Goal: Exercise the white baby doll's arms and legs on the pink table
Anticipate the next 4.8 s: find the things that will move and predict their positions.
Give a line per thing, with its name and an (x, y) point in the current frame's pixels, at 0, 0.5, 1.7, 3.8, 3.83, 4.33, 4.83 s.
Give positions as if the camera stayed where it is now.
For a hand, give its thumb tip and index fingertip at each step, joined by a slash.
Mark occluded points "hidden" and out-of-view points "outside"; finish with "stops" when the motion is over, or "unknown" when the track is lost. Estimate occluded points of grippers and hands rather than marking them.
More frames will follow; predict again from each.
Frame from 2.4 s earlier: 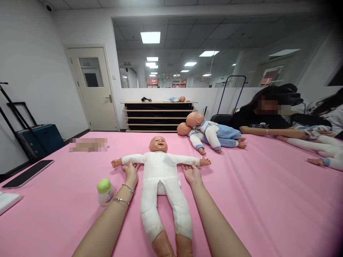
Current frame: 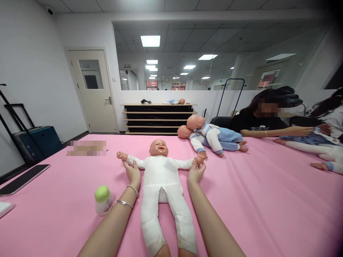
right hand: (194, 160)/(199, 158) (173, 162)/(170, 155) (191, 162)/(199, 159) (178, 163)/(180, 154) (176, 164)/(176, 154) (173, 166)/(167, 157) (181, 162)/(186, 154)

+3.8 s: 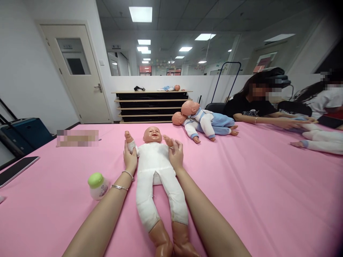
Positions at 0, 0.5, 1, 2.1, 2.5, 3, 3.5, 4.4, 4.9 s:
left hand: (135, 148)/(127, 140) (138, 151)/(140, 141) (132, 147)/(121, 141) (130, 147)/(118, 144) (134, 147)/(124, 139) (138, 150)/(137, 139) (127, 149)/(118, 147) (119, 150)/(103, 152) (119, 151)/(106, 153)
right hand: (171, 148)/(170, 139) (167, 150)/(161, 142) (176, 146)/(180, 139) (182, 146)/(190, 144) (173, 146)/(179, 138) (170, 149)/(166, 140) (186, 146)/(191, 146) (189, 166)/(196, 158) unknown

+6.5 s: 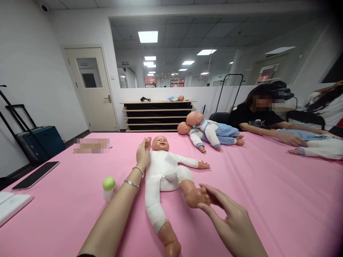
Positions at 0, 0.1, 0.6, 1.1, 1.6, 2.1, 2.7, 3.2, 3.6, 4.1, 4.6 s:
left hand: (149, 147)/(146, 138) (153, 148)/(152, 139) (142, 150)/(140, 145) (143, 148)/(141, 143) (151, 151)/(152, 146) (143, 157)/(141, 152) (131, 157)/(132, 155) (132, 157)/(133, 155) (154, 154)/(152, 147) (148, 156)/(146, 151) (150, 149)/(150, 144)
right hand: (200, 199)/(198, 187) (193, 185)/(190, 176) (202, 214)/(199, 202) unknown

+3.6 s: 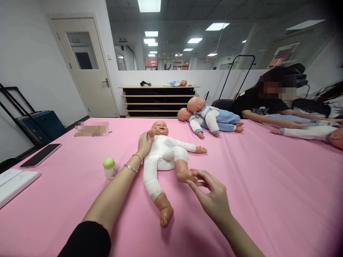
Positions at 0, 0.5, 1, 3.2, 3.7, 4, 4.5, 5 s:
left hand: (153, 138)/(151, 132) (147, 140)/(146, 136) (149, 134)/(149, 129) (162, 220)/(161, 207) unknown
right hand: (188, 180)/(188, 174) (183, 186)/(182, 182) (191, 194)/(190, 190) (190, 154)/(184, 155) (195, 144)/(193, 139) (198, 141)/(196, 138) (158, 139)/(154, 138) (192, 139)/(192, 137)

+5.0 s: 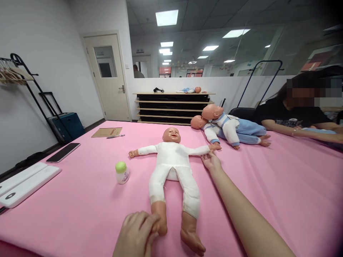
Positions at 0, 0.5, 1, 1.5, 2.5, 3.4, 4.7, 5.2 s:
left hand: (156, 231)/(161, 222) (154, 171)/(159, 165) (161, 213)/(163, 203) (154, 181)/(158, 174) (150, 191)/(157, 182) (156, 225)/(164, 218) (152, 191)/(161, 184) (160, 170)/(166, 164)
right hand: (208, 150)/(207, 148) (176, 144)/(174, 139) (201, 145)/(203, 143) (186, 143)/(187, 137) (197, 141)/(201, 138) (213, 149)/(210, 150) (202, 142)/(206, 141) (182, 142)/(183, 137)

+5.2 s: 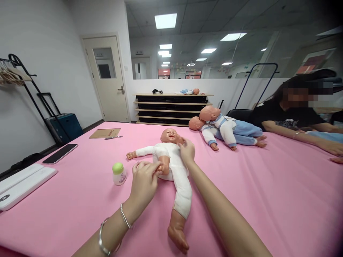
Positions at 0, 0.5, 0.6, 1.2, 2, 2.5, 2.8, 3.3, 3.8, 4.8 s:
left hand: (157, 170)/(162, 164) (151, 213)/(159, 205) (151, 184)/(159, 178) (150, 193)/(158, 186) (157, 166)/(162, 162) (154, 226)/(165, 222) (154, 192)/(161, 187) (159, 173)/(164, 167) (168, 231)/(172, 226) (152, 160)/(155, 160)
right hand: (179, 142)/(180, 138) (208, 144)/(209, 144) (194, 140)/(197, 138) (199, 144)/(201, 142) (171, 145)/(170, 143) (208, 151)/(208, 153) (201, 144)/(203, 144) (182, 146)/(183, 141) (209, 155)/(217, 157) (194, 166)/(190, 165)

